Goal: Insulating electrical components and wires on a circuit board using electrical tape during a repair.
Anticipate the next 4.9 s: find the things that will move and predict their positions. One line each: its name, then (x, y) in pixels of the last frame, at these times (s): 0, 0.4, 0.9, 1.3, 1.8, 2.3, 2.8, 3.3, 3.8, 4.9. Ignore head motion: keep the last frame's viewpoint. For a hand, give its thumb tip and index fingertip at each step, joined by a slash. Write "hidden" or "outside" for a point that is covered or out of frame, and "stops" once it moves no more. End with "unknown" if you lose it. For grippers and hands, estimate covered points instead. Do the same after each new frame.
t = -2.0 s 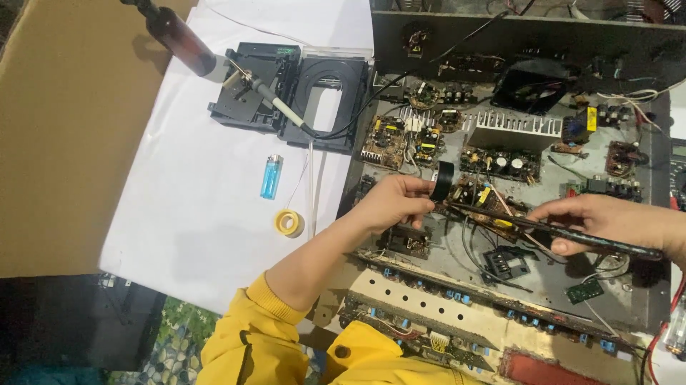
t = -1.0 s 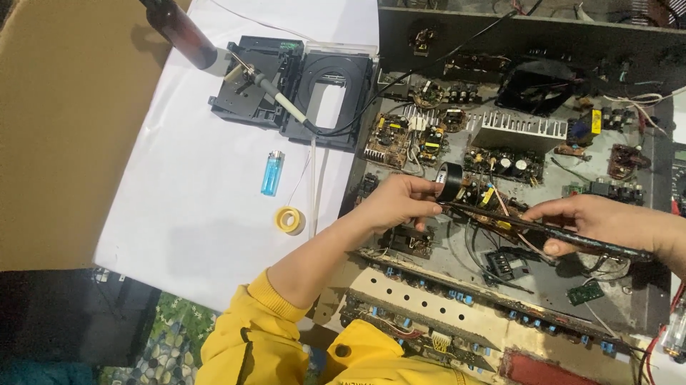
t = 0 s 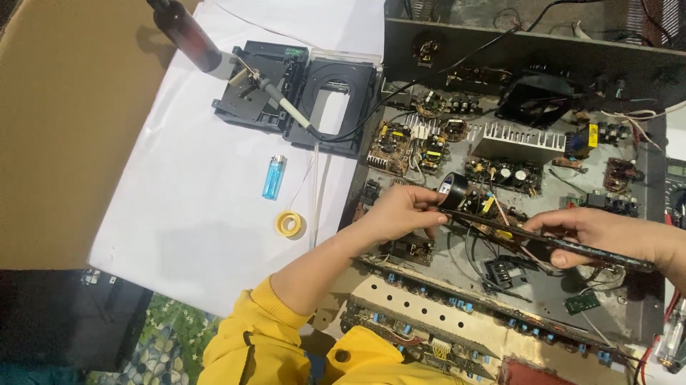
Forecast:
long black scissors: (549, 240) (543, 240) (542, 245) (543, 246) (541, 246) (538, 250) (537, 250) (538, 249) (542, 246) (562, 251)
right hand: (545, 258)/(520, 232) (539, 259)/(513, 233) (534, 262)/(513, 237) (535, 265)/(509, 238) (535, 263)/(507, 237) (529, 265)/(500, 241) (521, 261)/(499, 240) (521, 262)/(503, 236) (529, 261)/(503, 239) (554, 290)/(541, 233)

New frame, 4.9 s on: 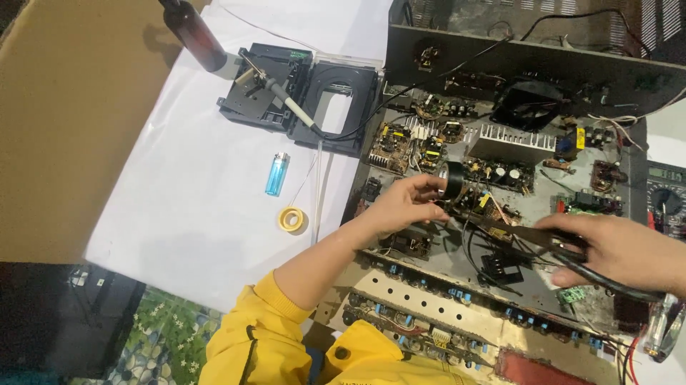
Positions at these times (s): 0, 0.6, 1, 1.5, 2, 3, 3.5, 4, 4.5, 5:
black electrical tape roll: (450, 182) (455, 185) (455, 193) (460, 195) (466, 186) (470, 186) (467, 186) (459, 182) (467, 186) (462, 184)
black insulated wire: (466, 230) (453, 231) (449, 235) (466, 232) (467, 235) (471, 233) (476, 234) (475, 229) (473, 231) (467, 230)
left hand: (445, 217)/(449, 191) (453, 210)/(449, 193) (451, 215)/(448, 198) (448, 214)/(458, 199) (447, 208)/(445, 195) (445, 213)/(451, 206) (452, 209)/(452, 194) (453, 190)/(450, 185) (452, 197)/(457, 188) (439, 200)/(439, 181)

